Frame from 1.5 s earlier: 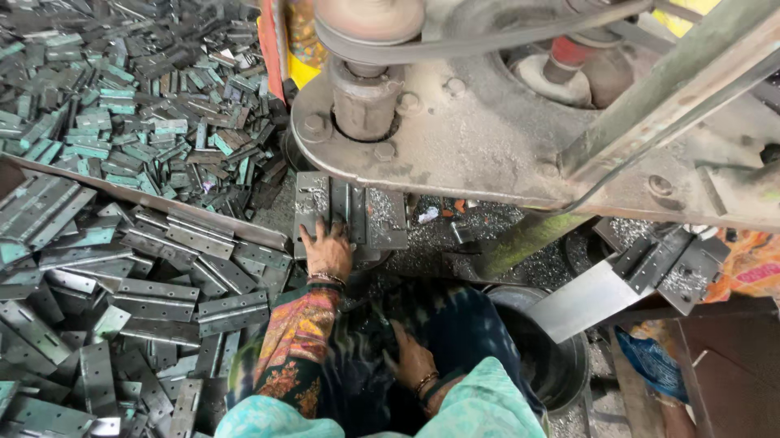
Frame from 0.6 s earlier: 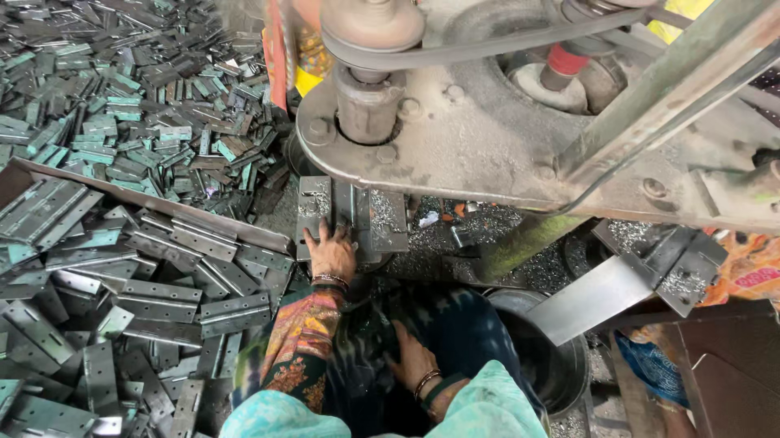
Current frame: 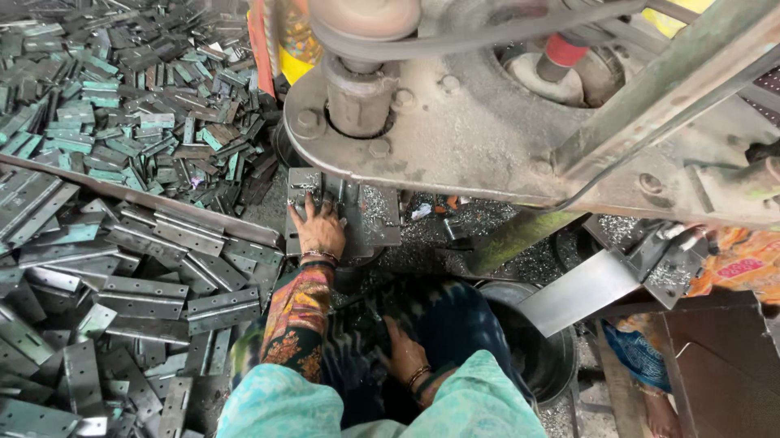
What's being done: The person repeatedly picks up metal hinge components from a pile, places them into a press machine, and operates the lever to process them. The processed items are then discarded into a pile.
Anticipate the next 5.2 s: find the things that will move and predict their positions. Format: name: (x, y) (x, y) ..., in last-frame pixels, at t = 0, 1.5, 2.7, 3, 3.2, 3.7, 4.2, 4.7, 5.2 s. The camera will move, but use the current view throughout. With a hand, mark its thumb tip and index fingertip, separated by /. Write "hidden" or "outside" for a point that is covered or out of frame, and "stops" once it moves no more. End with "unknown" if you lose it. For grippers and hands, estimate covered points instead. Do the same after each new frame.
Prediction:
steel hinge: (341, 197) (362, 237) (343, 216) (342, 208) (343, 208) (341, 211) (339, 199) stops
left hand: (343, 225)/(334, 211) (323, 241)/(315, 224) (340, 256)/(336, 242) (339, 254)/(336, 246) (340, 239)/(337, 237) (340, 240)/(334, 241) (339, 232)/(336, 231) (343, 234)/(340, 225) (346, 226)/(335, 211)
right hand: (378, 358)/(388, 319) (384, 255)/(393, 242) (380, 356)/(390, 316) (385, 349)/(392, 306) (380, 348)/(390, 307) (384, 350)/(390, 308) (382, 346)/(389, 303) (378, 345)/(389, 308) (380, 358)/(391, 318)

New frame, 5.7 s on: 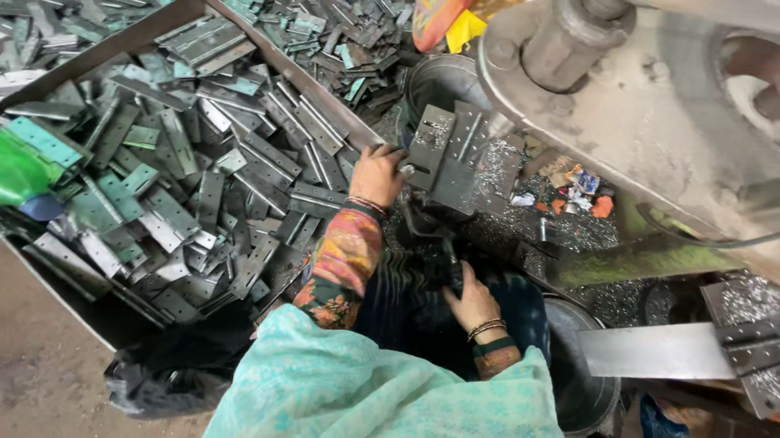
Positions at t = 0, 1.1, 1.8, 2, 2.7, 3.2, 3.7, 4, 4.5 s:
steel hinge: (318, 202) (321, 163) (443, 177) (447, 159) (451, 165) (452, 163) (455, 158) (462, 147) (461, 149)
left hand: (403, 174)/(405, 153) (322, 174)/(313, 151) (434, 216)/(441, 193) (434, 203)/(436, 184) (428, 200)/(437, 183) (440, 188)/(434, 183) (446, 187)/(436, 181) (449, 173)/(448, 167) (447, 174)/(449, 164)
right hand: (445, 292)/(464, 263) (438, 293)/(459, 260) (430, 292)/(455, 259) (429, 295)/(453, 260) (431, 305)/(456, 270) (429, 295)/(453, 269) (428, 298)/(454, 270) (434, 287)/(459, 262) (427, 291)/(451, 269)

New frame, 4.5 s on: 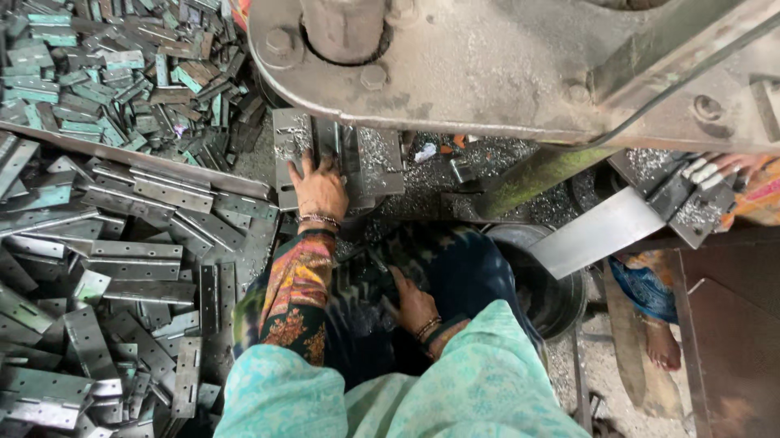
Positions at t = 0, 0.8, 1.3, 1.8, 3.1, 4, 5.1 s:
steel hinge: (336, 146) (336, 147) (329, 177) (323, 208) (339, 165) (334, 159) (337, 152)
left hand: (337, 178)/(334, 167) (329, 165)/(327, 149) (334, 216)/(328, 211) (332, 214)/(324, 203) (339, 198)/(337, 191) (337, 188)/(333, 188) (346, 176)/(333, 159)

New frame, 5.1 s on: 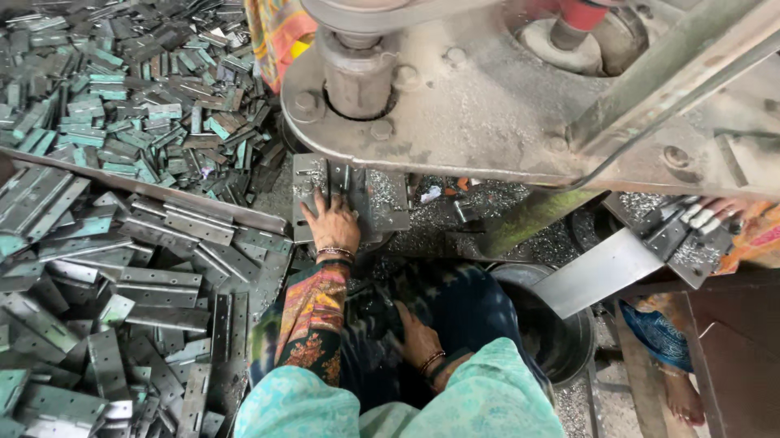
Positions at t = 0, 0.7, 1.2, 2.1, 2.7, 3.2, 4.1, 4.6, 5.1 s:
steel hinge: (346, 185) (338, 168) (338, 168) hidden hidden hidden hidden hidden hidden
steel hinge: (229, 324) (218, 311) (220, 270) (342, 199) (342, 194) (343, 188) (342, 196) (342, 178) (338, 180)
bent metal press lever with dark grip: (389, 309) (388, 293) (383, 302) (380, 298) (380, 295) (382, 300) stops
left hand: (353, 207)/(342, 191) (219, 328)/(203, 309) (213, 280)/(191, 259) (338, 242)/(341, 229) (351, 246)/(341, 238) (350, 239)/(341, 232) (340, 219)/(337, 213) (345, 214)/(339, 202) (339, 205)/(331, 194)
right hand: (391, 333)/(402, 295) (390, 317)/(395, 277) (382, 323)/(389, 282) (382, 327)/(391, 285) (385, 327)/(394, 284) (383, 330)/(391, 295) stops

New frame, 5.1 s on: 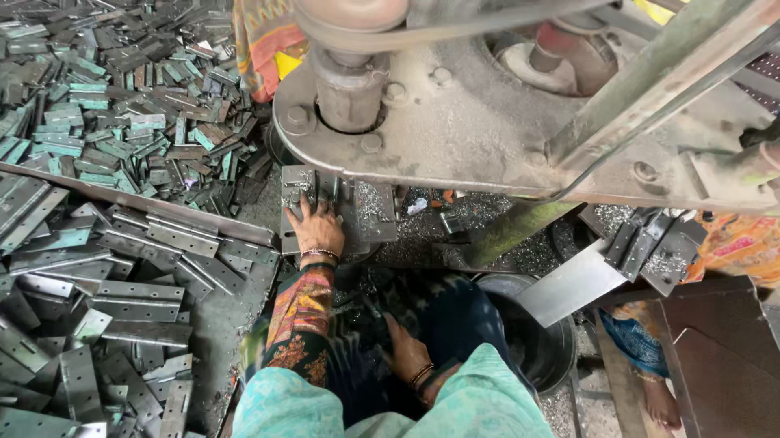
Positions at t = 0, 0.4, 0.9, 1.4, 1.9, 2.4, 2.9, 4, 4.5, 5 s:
steel hinge: (336, 195) (336, 197) (335, 228) (335, 244) (339, 235) (344, 218) (343, 218) (340, 201) (336, 192) (330, 178)
bent metal press lever with dark grip: (377, 319) (377, 315) (373, 315) (371, 300) (372, 302) (373, 305) (377, 315) (378, 320) (376, 314) (381, 307)
left hand: (337, 220)/(329, 208) (338, 219)/(330, 203) (334, 264)/(334, 248) (322, 250)/(318, 238) (308, 241)/(295, 209) (338, 248)/(341, 236) (342, 251)/(335, 238) (341, 236)/(339, 226) (340, 218)/(331, 201) (288, 233)/(275, 215)
right hand: (380, 350)/(388, 308) (379, 346)/(388, 305) (376, 345)/(386, 302) (375, 300)/(386, 269) (366, 267)/(363, 249) (381, 336)/(385, 293) (385, 349)/(390, 302) (378, 346)/(389, 312) (378, 348)/(388, 309) (386, 341)/(392, 300)

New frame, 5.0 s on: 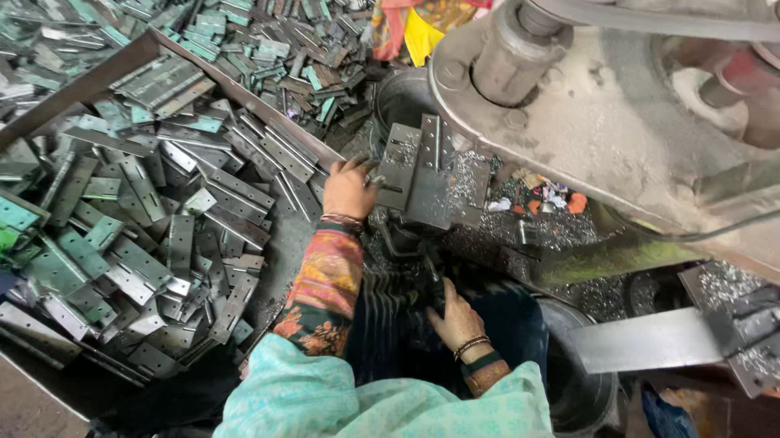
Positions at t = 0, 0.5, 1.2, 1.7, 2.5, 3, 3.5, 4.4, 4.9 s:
steel hinge: (300, 195) (295, 199) (307, 239) (304, 241) (423, 198) (425, 192) (424, 175) stops
bent metal press lever with dark grip: (435, 282) (432, 288) (436, 284) (435, 283) (425, 282) (427, 283) (425, 280) (428, 288) (423, 299)
left hand: (378, 184)/(372, 163) (317, 224)/(316, 212) (304, 261)/(297, 245) (293, 246)/(280, 227) (408, 218)/(410, 203) (415, 232)/(428, 211) (413, 234)/(418, 217) (416, 217)/(416, 202) (417, 204)/(418, 193)
right hand: (430, 314)/(447, 280) (429, 314)/(443, 278) (430, 313)/(448, 276) (431, 311)/(449, 275) (421, 312)/(440, 274) (421, 314)/(440, 274) (421, 311)/(438, 274) (422, 324)/(442, 281) (417, 327)/(437, 292)

